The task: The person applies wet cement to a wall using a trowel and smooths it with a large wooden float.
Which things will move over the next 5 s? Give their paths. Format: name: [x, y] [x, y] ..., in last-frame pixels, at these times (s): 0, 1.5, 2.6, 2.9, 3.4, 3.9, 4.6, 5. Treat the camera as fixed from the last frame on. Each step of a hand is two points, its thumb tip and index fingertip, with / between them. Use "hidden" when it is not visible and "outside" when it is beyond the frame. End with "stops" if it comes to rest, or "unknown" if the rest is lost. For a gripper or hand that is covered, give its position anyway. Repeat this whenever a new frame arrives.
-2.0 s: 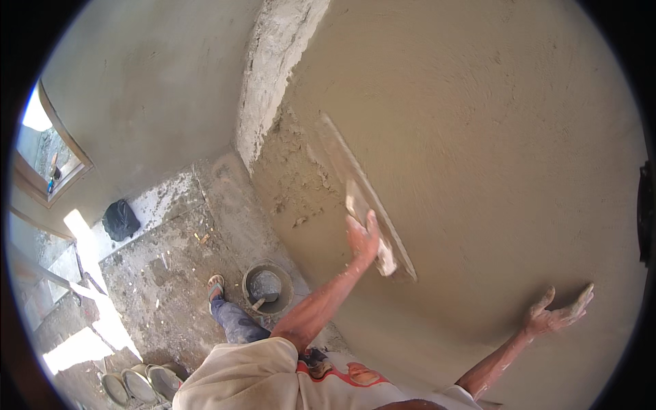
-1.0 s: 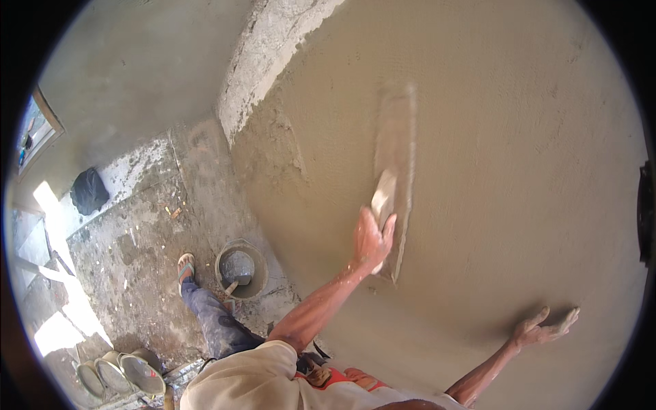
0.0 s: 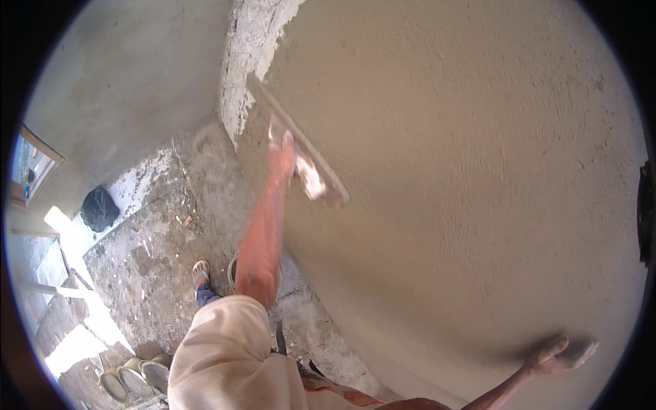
large wooden float: [297, 141] [336, 13] [312, 59] [302, 99] [315, 68] [292, 118] [306, 148] [286, 85]
left hand: [290, 134]/[280, 141] [335, 19]/[318, 2] [326, 25]/[318, 4] [282, 115]/[279, 104] [306, 81]/[302, 67] [275, 130]/[271, 119] [298, 145]/[299, 139] [268, 96]/[266, 88]
right hand: [570, 339]/[594, 343] [171, 258]/[189, 264] [200, 227]/[216, 232] [204, 229]/[220, 235] [201, 231]/[214, 230] [202, 229]/[218, 232] [205, 223]/[221, 223] [196, 225]/[211, 225]

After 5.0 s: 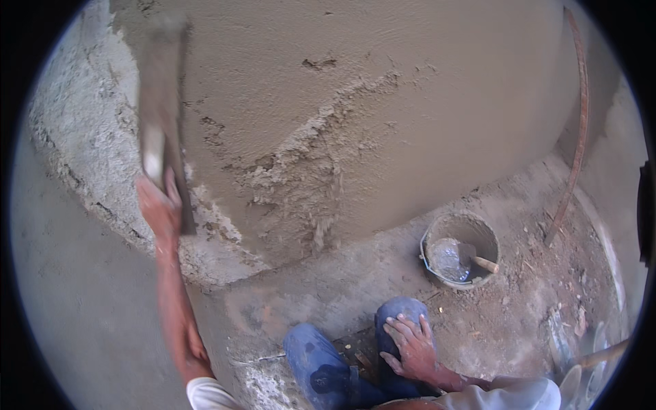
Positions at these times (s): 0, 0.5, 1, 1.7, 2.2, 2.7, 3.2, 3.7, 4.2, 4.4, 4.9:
large wooden float: [162, 133] [312, 126] [227, 79] [263, 227] [223, 235] [210, 187] [238, 200] [240, 210] [253, 172] [257, 202] [252, 266]
left hand: [170, 172]/[156, 176] [294, 137]/[301, 128] [227, 87]/[212, 78] [236, 251]/[236, 244] [239, 272]/[214, 266] [179, 120]/[147, 130] [262, 223]/[238, 226] [269, 229]/[243, 238] [270, 184]/[234, 193] [288, 227]/[265, 236] [288, 260]/[263, 273]
right hand: [386, 356]/[389, 327] [381, 347]/[385, 319] [386, 352]/[389, 324] [398, 387]/[397, 365] [388, 348]/[377, 320] [378, 347]/[361, 330] [383, 341]/[366, 329] [390, 336]/[370, 325] [400, 334]/[381, 324] [395, 340]/[374, 328] [394, 329]/[386, 307]

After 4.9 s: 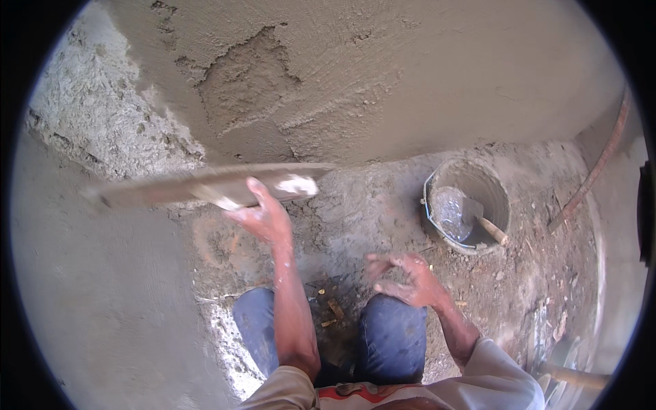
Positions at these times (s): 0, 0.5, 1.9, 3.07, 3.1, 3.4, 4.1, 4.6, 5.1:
large wooden float: [210, 187] [296, 230] [228, 291] stops
metal trowel with wooden handle: [479, 218] [479, 218] [354, 223] [421, 144] [408, 162] [367, 271] [380, 246] [362, 193] [312, 207]
left hand: [253, 180]/[225, 196] [300, 226]/[292, 228] [237, 313]/[226, 314] [238, 311]/[227, 313] [238, 312]/[226, 314] [238, 312]/[227, 313] [238, 311]/[227, 313] [239, 310]/[227, 312] [238, 311]/[223, 309]
right hand: [376, 288]/[370, 256] [400, 252]/[389, 230] [356, 231]/[365, 227] [427, 163]/[434, 169] [425, 180]/[433, 186] [380, 272]/[387, 265] [389, 250]/[393, 240] [377, 206]/[388, 198] [319, 207]/[338, 208]

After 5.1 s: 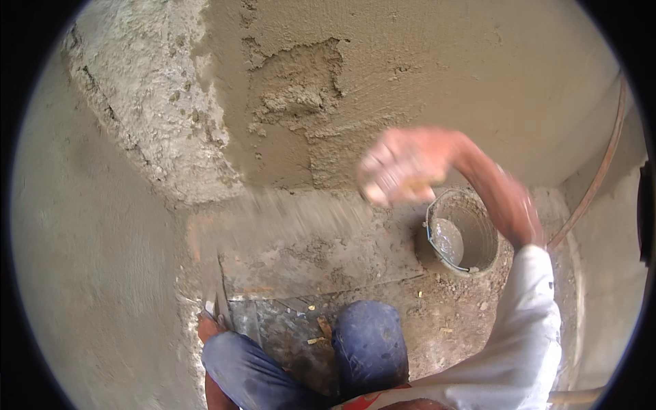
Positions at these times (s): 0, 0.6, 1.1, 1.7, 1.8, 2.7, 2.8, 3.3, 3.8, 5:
metal trowel with wooden handle: [343, 205] [308, 125] [329, 60] [339, 106] [366, 100] [323, 15] [348, 18] [407, 235] [356, 225] [304, 126]
right hand: [367, 195]/[374, 204] [347, 158]/[356, 147] [360, 90]/[369, 84] [369, 129]/[375, 125] [398, 125]/[403, 119] [347, 31]/[351, 23] [371, 18]/[385, 13] [408, 250]/[417, 247] [368, 234]/[378, 229] [344, 136]/[339, 125]

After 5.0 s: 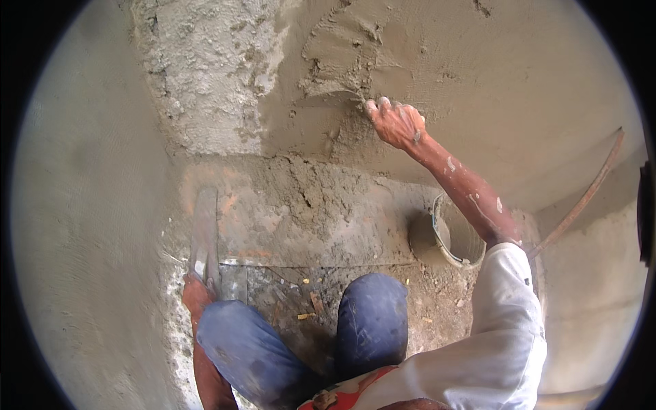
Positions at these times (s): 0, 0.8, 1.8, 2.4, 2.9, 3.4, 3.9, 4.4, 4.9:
metal trowel with wooden handle: [343, 96] outside [383, 188] [336, 226] [488, 161] [407, 94] [379, 235] [394, 199] [352, 217]
left hand: [209, 282]/[192, 277] [207, 283]/[191, 279] [195, 286]/[182, 281] [199, 283]/[182, 277] [203, 285]/[188, 282] [209, 294]/[195, 288] [196, 302]/[186, 297] [203, 297]/[190, 294] [202, 299]/[190, 295]
right hand: [380, 115]/[376, 104] outside [386, 215]/[386, 221] [341, 235]/[341, 240] [466, 198]/[464, 175] [402, 145]/[405, 128] [381, 253]/[382, 259] [388, 214]/[392, 217] [349, 228]/[348, 236]

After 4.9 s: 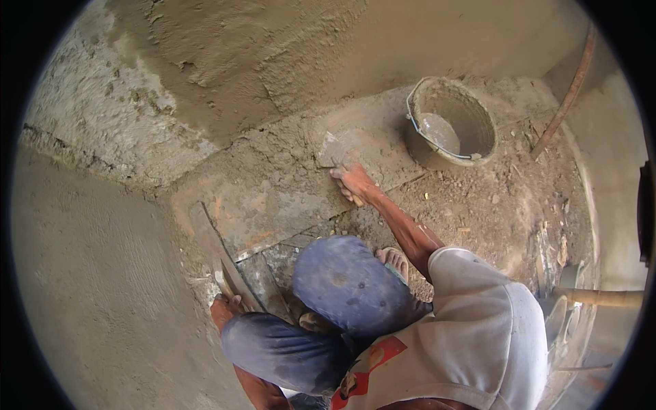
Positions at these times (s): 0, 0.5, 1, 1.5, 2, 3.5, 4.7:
metal trowel with wooden handle: [332, 159] [386, 38] [234, 151] [262, 100] [377, 183] [145, 9] [358, 148]
left hand: [238, 299]/[228, 301] [236, 302]/[226, 303] [229, 317]/[225, 319] [234, 308]/[229, 310] [231, 339]/[232, 338] [120, 364]/[105, 366] [245, 315]/[232, 314]
right hand: [333, 171]/[337, 178] [352, 109]/[345, 62] [242, 175]/[237, 142] [291, 125]/[301, 108] [376, 195]/[380, 206] [154, 26]/[172, 6] [361, 171]/[374, 168]

